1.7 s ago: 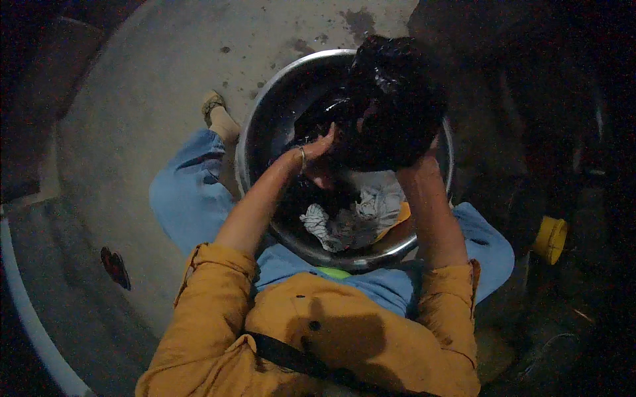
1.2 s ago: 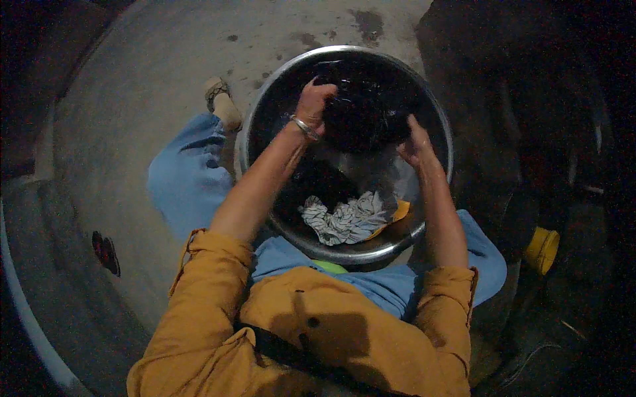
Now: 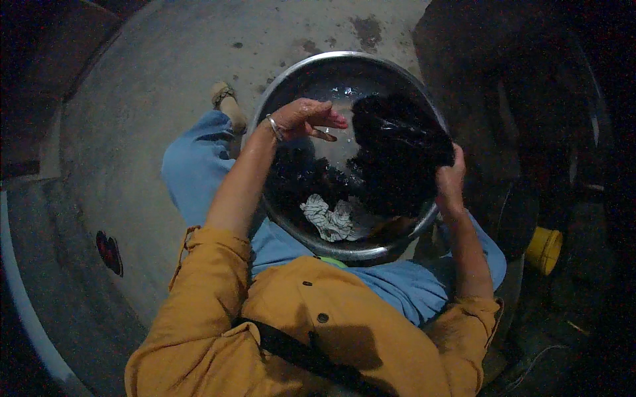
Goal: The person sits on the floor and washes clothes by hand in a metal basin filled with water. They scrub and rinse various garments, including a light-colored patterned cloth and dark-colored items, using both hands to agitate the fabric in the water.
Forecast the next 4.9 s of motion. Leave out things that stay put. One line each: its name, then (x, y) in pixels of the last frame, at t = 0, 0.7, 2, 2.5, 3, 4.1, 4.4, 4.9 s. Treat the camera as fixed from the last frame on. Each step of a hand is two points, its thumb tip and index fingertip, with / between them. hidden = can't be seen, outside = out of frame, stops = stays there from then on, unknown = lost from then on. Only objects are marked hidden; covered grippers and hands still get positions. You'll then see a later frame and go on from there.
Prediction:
plain black garment: (397, 154) (388, 195) (373, 224) stops
black garment with white lettering: (310, 179) (331, 189) (344, 171) (386, 127) (381, 137) (364, 151) (361, 148) (368, 148)
left hand: (330, 114)/(339, 118) (336, 197)/(329, 181) (376, 162)/(375, 155) (338, 118)/(341, 134) (325, 121)/(312, 121) (342, 167)/(340, 164) (337, 147)/(331, 132) (355, 135)/(350, 129)
right hand: (433, 156)/(443, 141) (373, 201)/(389, 189) (356, 185)/(357, 177) (439, 122)/(424, 105) (434, 140)/(439, 137) (399, 177)/(401, 171) (392, 158)/(396, 147) (388, 132)/(396, 125)

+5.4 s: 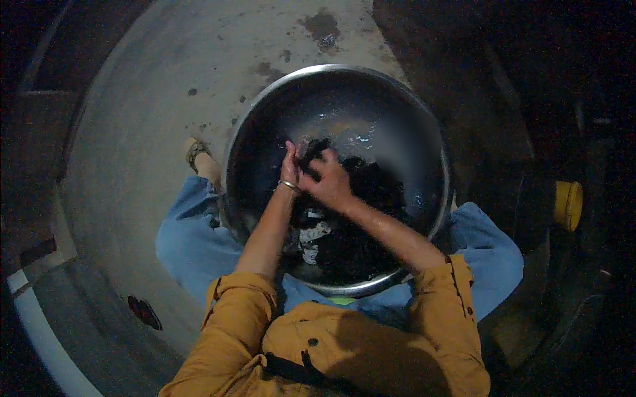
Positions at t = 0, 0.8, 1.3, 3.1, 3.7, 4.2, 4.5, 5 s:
black garment with white lettering: (333, 179) (330, 165) (325, 166) (316, 162) (336, 151) (334, 154) (319, 170) (332, 163)
left hand: (290, 140)/(310, 141) (294, 134)/(306, 137) (299, 126)/(306, 125) (312, 164)/(319, 102) (307, 174)/(290, 169) (290, 166)/(289, 162) (294, 162)/(292, 151) (303, 162)/(304, 153)
right hand: (306, 177)/(314, 166) (319, 145)/(325, 130) (327, 122)/(334, 117) (339, 153)/(330, 129) (358, 109)/(370, 92) (366, 114)/(379, 111) (317, 164)/(313, 149) (345, 119)/(353, 115)

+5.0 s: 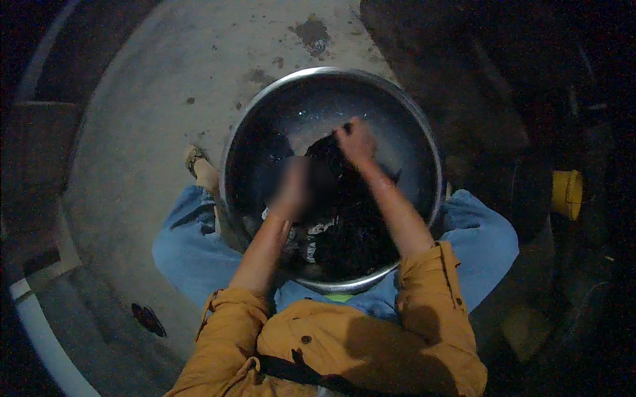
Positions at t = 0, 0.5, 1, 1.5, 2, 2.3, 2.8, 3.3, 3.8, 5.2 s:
black garment with white lettering: (331, 174) (320, 179) (334, 171) (330, 178) (326, 172) (329, 177) (339, 161) (310, 182) (314, 177) (321, 178)
left hand: (304, 172)/(306, 164) (268, 148)/(296, 162) (283, 156)/(301, 160) (288, 151)/(304, 152) (284, 150)/(305, 153) (294, 158)/(304, 155) (316, 199)/(306, 185) (305, 263)/(313, 235) (287, 174)/(272, 156) (285, 145)/(308, 150)
right hand: (341, 129)/(351, 126) (279, 194)/(281, 186) (352, 124)/(369, 112) (287, 179)/(290, 174) (328, 155)/(332, 140) (289, 174)/(297, 165) (389, 85)/(389, 95) (267, 154)/(267, 143) (349, 165)/(353, 141) (292, 200)/(295, 186)

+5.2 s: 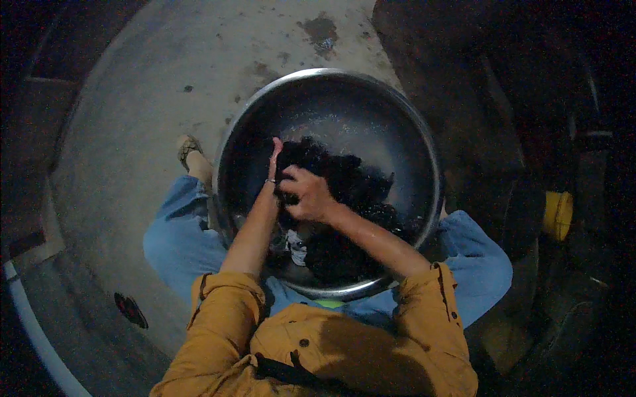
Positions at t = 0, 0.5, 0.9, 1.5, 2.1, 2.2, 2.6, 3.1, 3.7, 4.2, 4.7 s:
black garment with white lettering: (316, 174) (328, 164) (315, 165) (327, 158) (344, 158) (347, 151) (337, 146) (333, 162) (340, 170) (317, 182) (332, 167)
left hand: (279, 138)/(303, 144) (285, 138)/(301, 142) (272, 135)/(297, 141) (282, 131)/(309, 135) (323, 128)/(324, 130) (321, 134)/(313, 135) (310, 188)/(286, 161) (300, 172)/(287, 148) (320, 150)/(317, 139) (287, 126)/(309, 133) (304, 140)/(311, 138)
right hand: (285, 196)/(289, 182) (355, 118)/(369, 117) (276, 190)/(281, 178) (329, 127)/(336, 118) (357, 98)/(360, 107) (378, 89)/(379, 98) (342, 41)/(347, 36) (362, 116)/(376, 110) (358, 132)/(372, 121) (302, 161)/(306, 149) (370, 106)/(380, 102)

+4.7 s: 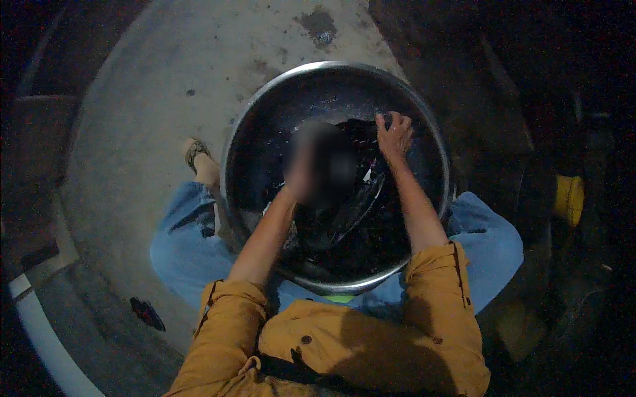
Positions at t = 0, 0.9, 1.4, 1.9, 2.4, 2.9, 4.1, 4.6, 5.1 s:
black garment with white lettering: (340, 179) (338, 174) (330, 190) (332, 187) (342, 175) (327, 182) (344, 168) (318, 178) (322, 179)
left hand: (314, 152)/(321, 149) (311, 160)/(311, 142) (309, 146)/(322, 144) (284, 140)/(302, 145) (306, 144)/(319, 146) (281, 145)/(304, 152) (303, 138)/(318, 147) (288, 172)/(289, 157) (313, 172)/(303, 136)
right hand: (378, 119)/(388, 116) (366, 120)/(374, 116) (304, 149)/(309, 147) (319, 148)/(323, 139) (344, 110)/(351, 106) (282, 186)/(285, 179) (351, 112)/(360, 108) (273, 178)/(280, 170) (316, 138)/(319, 124)

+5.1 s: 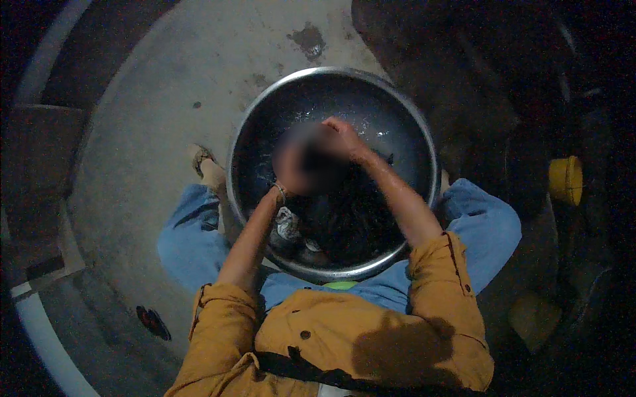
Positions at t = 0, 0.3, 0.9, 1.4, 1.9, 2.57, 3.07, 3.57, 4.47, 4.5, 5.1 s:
black garment with white lettering: (323, 179) (319, 182) (329, 180) (335, 180) (337, 166) (327, 194) (348, 181) (343, 189) (335, 206) (335, 208) (352, 201)
left hand: (315, 172)/(305, 138) (313, 173)/(309, 147) (304, 172)/(301, 154) (313, 172)/(309, 158) (309, 146)/(306, 141) (294, 209)/(292, 179) (319, 172)/(308, 160) (320, 166)/(317, 155) (316, 173)/(326, 170) (315, 173)/(328, 172) (324, 174)/(336, 172)
right hand: (318, 140)/(321, 126) (322, 175)/(314, 150) (352, 161)/(356, 144) (360, 168)/(360, 155) (374, 160)/(377, 148) (401, 141)/(407, 124) (374, 156)/(390, 140) (359, 163)/(369, 155) (345, 175)/(353, 167) (337, 181)/(345, 175) (392, 165)/(402, 164)

